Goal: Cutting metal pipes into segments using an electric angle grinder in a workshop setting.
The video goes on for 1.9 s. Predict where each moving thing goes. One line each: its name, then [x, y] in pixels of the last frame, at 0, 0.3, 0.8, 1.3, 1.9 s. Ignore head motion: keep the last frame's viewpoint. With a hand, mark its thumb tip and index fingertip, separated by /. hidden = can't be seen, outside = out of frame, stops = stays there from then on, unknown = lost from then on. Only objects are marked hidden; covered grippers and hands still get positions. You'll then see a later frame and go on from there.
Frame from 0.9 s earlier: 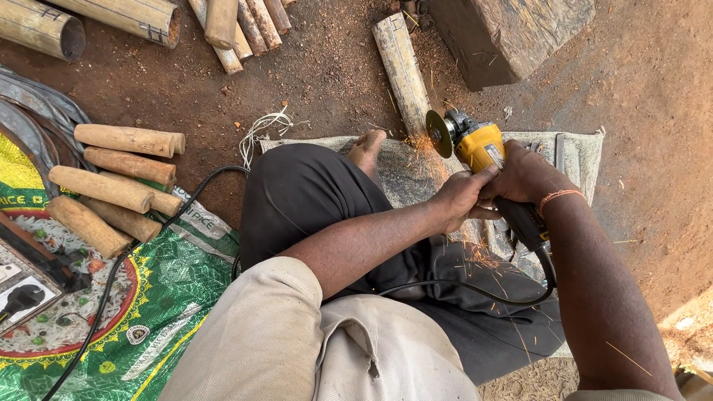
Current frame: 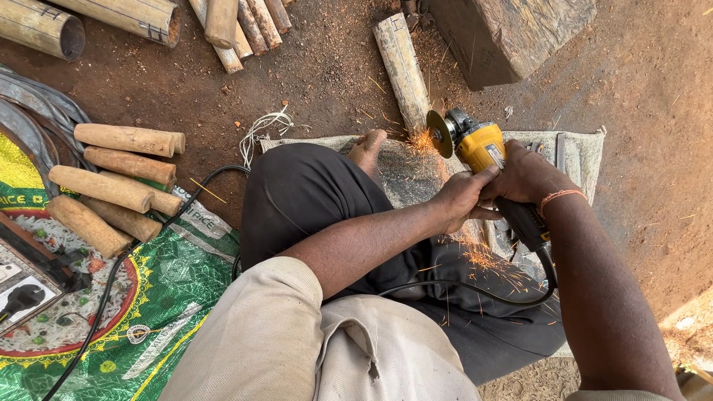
yellow and black angle grinder: [483, 151] [485, 151] [487, 152] [488, 150] [503, 167]
left hand: [493, 168]/[497, 183] [495, 167]/[500, 181] [495, 163]/[502, 180] [499, 165]/[508, 172] [509, 181]/[512, 199]
right hand: [484, 195]/[509, 161] [485, 197]/[511, 159] [488, 195]/[512, 158] [488, 192]/[495, 170] [503, 212]/[517, 194]

